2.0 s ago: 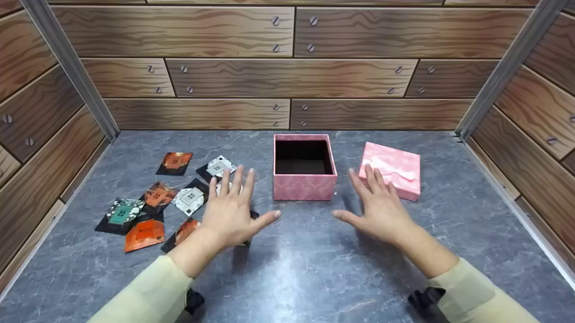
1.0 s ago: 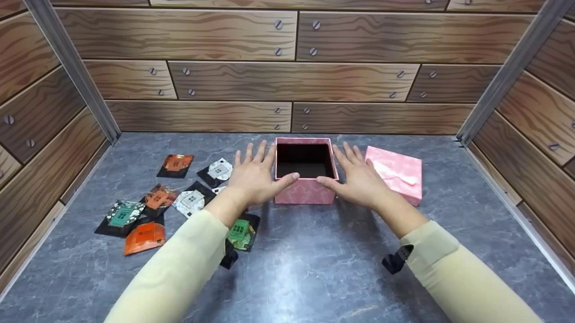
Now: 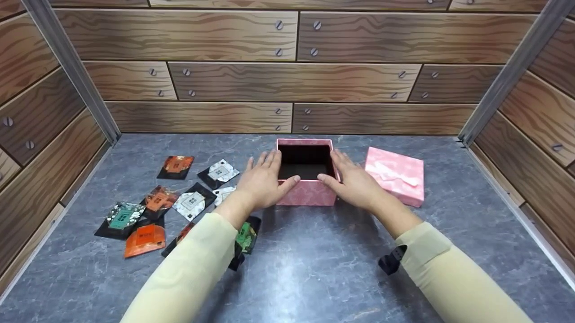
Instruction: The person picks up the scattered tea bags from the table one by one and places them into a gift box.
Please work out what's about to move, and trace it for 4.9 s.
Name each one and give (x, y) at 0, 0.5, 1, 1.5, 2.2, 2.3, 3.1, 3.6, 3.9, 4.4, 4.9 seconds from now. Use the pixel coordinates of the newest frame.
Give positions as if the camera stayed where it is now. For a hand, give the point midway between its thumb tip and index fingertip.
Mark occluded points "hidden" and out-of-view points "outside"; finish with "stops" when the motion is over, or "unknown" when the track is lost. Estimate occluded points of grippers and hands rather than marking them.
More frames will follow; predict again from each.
open pink gift box: (306, 172) (306, 177) (309, 186) (310, 197) (312, 208) (312, 212) (315, 226) stops

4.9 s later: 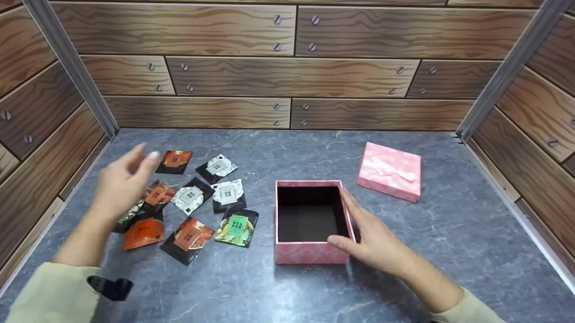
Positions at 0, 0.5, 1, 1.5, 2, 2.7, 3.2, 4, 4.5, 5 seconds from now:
teal and black tea bag: (127, 216) (127, 216) (127, 216) (123, 211) (124, 210) (122, 187) (183, 158) (293, 175) (319, 196) (316, 203)
left hand: (164, 152) (126, 182) (134, 201) (138, 206) (140, 207) (136, 183) (186, 157) (291, 176) (317, 198) (317, 206)

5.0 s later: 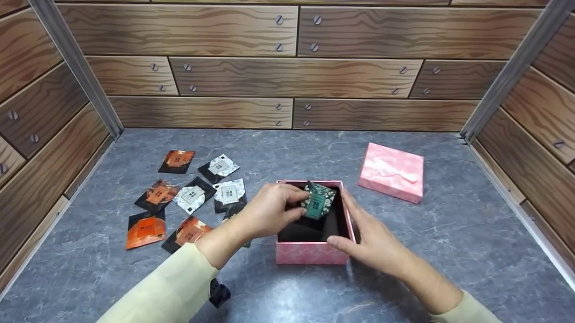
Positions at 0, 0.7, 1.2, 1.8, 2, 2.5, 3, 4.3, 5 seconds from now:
teal and black tea bag: (316, 204) (320, 207) (321, 210) (323, 213) (324, 213) (324, 217) (319, 221) stops
left hand: (318, 206) (316, 216) (313, 219) (315, 222) (316, 222) (320, 220) (303, 180) (157, 216) (162, 226)

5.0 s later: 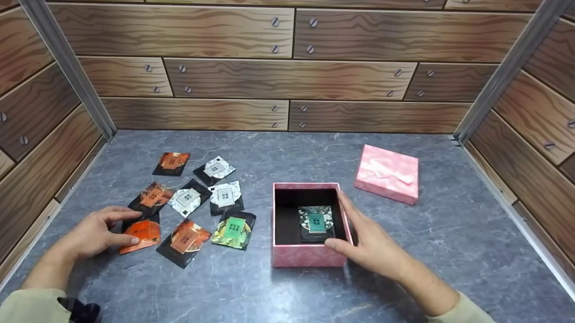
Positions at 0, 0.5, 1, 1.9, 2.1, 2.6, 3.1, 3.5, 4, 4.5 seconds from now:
bright orange tea bag: (140, 233) (140, 233) (140, 232) (144, 217) (150, 210) (188, 188) (239, 175) (278, 182) (302, 195) (307, 207)
left hand: (156, 229) (156, 228) (156, 227) (162, 211) (166, 205) (201, 187) (249, 177) (286, 185) (308, 197) (315, 208)

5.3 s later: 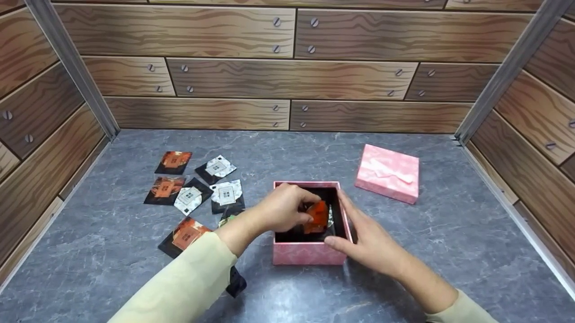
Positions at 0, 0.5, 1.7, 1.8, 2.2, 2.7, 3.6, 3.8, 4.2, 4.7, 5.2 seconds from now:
left hand: (324, 217) (327, 218) (314, 221) (313, 222) (316, 221) (321, 208) (210, 164) (193, 167) (178, 179) (178, 187) (180, 187)

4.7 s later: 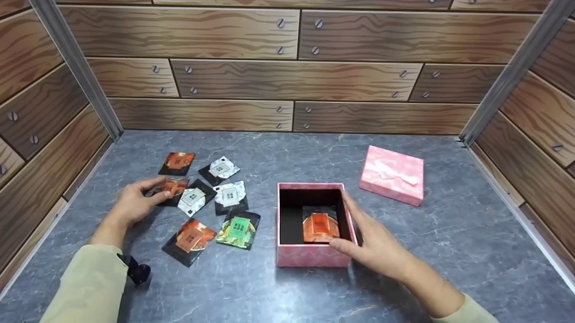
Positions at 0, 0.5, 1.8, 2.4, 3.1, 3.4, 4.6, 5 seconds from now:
rust-brown and black tea bag: (170, 191) (173, 191) (171, 191) (161, 191) (165, 171) (192, 162) (305, 201) (317, 211)
left hand: (181, 188) (184, 188) (182, 188) (176, 189) (177, 172) (201, 165) (313, 204) (327, 217)

